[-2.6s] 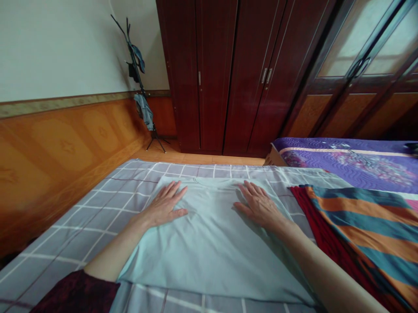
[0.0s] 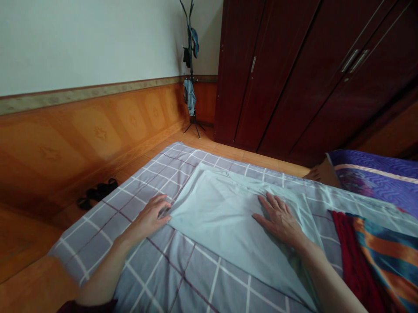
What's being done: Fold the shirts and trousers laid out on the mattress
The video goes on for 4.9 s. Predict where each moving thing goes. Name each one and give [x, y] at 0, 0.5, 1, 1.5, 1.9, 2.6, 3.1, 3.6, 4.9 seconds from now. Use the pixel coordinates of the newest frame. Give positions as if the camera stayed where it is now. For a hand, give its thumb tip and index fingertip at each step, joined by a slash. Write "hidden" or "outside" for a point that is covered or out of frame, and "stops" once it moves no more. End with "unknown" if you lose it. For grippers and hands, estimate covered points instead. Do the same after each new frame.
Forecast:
pale blue shirt: [236, 224] [236, 221] [233, 216] [234, 216] [235, 209] [237, 209] [231, 209] [240, 224] [242, 224]
left hand: [169, 215]/[171, 213] [215, 231]/[220, 211] [266, 262]/[283, 252] [306, 222]/[312, 229] [301, 210]/[303, 213] [310, 223]/[305, 224] [314, 227]/[316, 217] [244, 182]/[246, 183] [248, 197]/[248, 184]
right hand: [255, 215]/[260, 198] [242, 261]/[242, 233] [296, 279]/[288, 259] [298, 292]/[295, 303] [306, 289]/[303, 300] [308, 291]/[299, 275] [291, 285]/[294, 255] [289, 282]/[293, 256] [288, 281]/[292, 255]

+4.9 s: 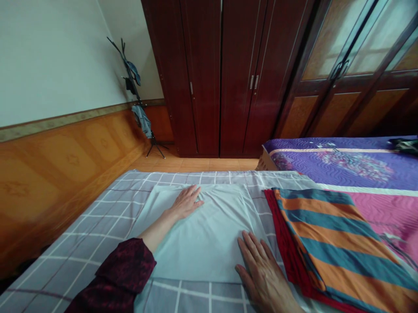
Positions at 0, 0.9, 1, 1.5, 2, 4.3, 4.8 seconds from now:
pale blue shirt: [199, 230] [193, 227] [193, 227] [195, 228] [192, 226] hidden [192, 227]
left hand: [201, 202]/[200, 190] [181, 253]/[187, 227] [181, 253]/[186, 227] unknown
right hand: [241, 265]/[238, 240] [197, 227]/[200, 209] [215, 215]/[219, 200] [200, 210]/[202, 197] [218, 246]/[217, 224] unknown

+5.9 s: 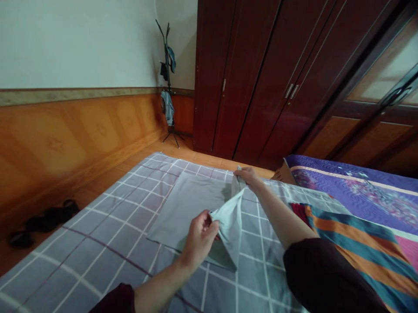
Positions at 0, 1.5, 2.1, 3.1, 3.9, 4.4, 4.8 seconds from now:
pale blue shirt: [208, 207] [190, 214] [190, 212] [222, 263] [223, 251] [226, 255] [223, 255]
left hand: [220, 222]/[218, 226] [155, 226]/[153, 222] [157, 231]/[152, 229] [193, 213]/[193, 211] [220, 190]/[215, 191] [239, 220]/[240, 205] [228, 206]/[228, 192]
right hand: [233, 172]/[234, 173] [216, 259]/[213, 260] [220, 254]/[213, 252] [273, 254]/[269, 244] [276, 255]/[273, 262] [274, 268]/[268, 248] [257, 282]/[255, 250]

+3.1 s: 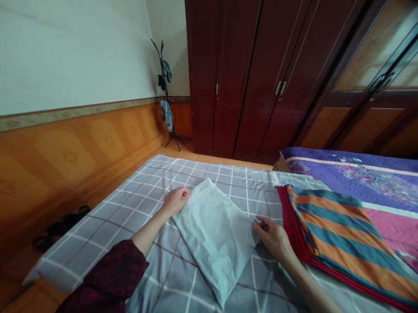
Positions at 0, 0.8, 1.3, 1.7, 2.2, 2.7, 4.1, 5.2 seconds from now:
left hand: [189, 196]/[190, 196] [214, 180]/[210, 182] [228, 200]/[230, 189] [220, 192]/[221, 181] [203, 197]/[204, 185] [209, 232]/[211, 207] [217, 197]/[220, 185] [190, 191]/[188, 191]
right hand: [254, 223]/[255, 219] [257, 223]/[256, 230] [254, 232]/[251, 218] [242, 246]/[240, 221] [242, 245]/[240, 221] [241, 245]/[239, 221] [231, 262]/[218, 245] [266, 249]/[261, 249]

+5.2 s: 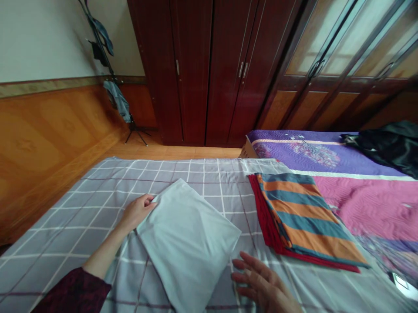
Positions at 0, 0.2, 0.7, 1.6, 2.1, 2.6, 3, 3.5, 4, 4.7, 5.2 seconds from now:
pale blue shirt: [187, 239] [186, 239] [181, 238] [318, 226] [312, 219] [318, 218] [316, 222] [306, 210] [300, 218] [296, 219] [295, 216]
left hand: [156, 203]/[153, 201] [155, 203]/[151, 207] [155, 205]/[151, 208] [280, 154]/[265, 155] [281, 180]/[282, 174] [316, 260]/[324, 258] [319, 269]/[311, 252] [302, 257]/[305, 234] [295, 255]/[302, 234] [291, 253]/[301, 231] [289, 251]/[301, 233]
right hand: [246, 263]/[240, 253] [237, 245]/[238, 240] [225, 230]/[230, 234] outside/[415, 262] [366, 254]/[367, 262] [375, 254]/[374, 260] [366, 263]/[354, 258] [300, 223]/[295, 207] [288, 194]/[291, 182] [260, 187]/[263, 179] [283, 181]/[289, 173]

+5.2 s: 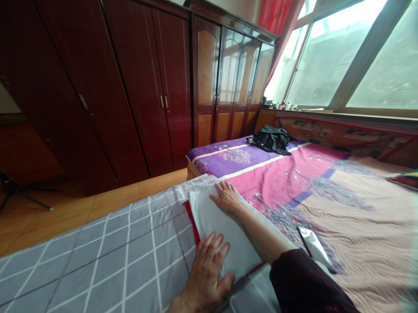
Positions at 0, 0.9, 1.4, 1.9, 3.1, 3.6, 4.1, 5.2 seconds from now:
pale blue shirt: [225, 228] [223, 227] [224, 241] [221, 238] [227, 224] [227, 220] hidden [206, 201]
left hand: [228, 275]/[231, 246] [230, 275]/[228, 243] [221, 214]/[219, 199] [212, 208]/[206, 197] outside/[144, 306] outside outside outside/[99, 311]
right hand: [210, 195]/[215, 185] [221, 198]/[227, 188] [218, 215]/[224, 201] [223, 214]/[231, 200] [239, 207]/[243, 213] [237, 206]/[239, 207] unknown

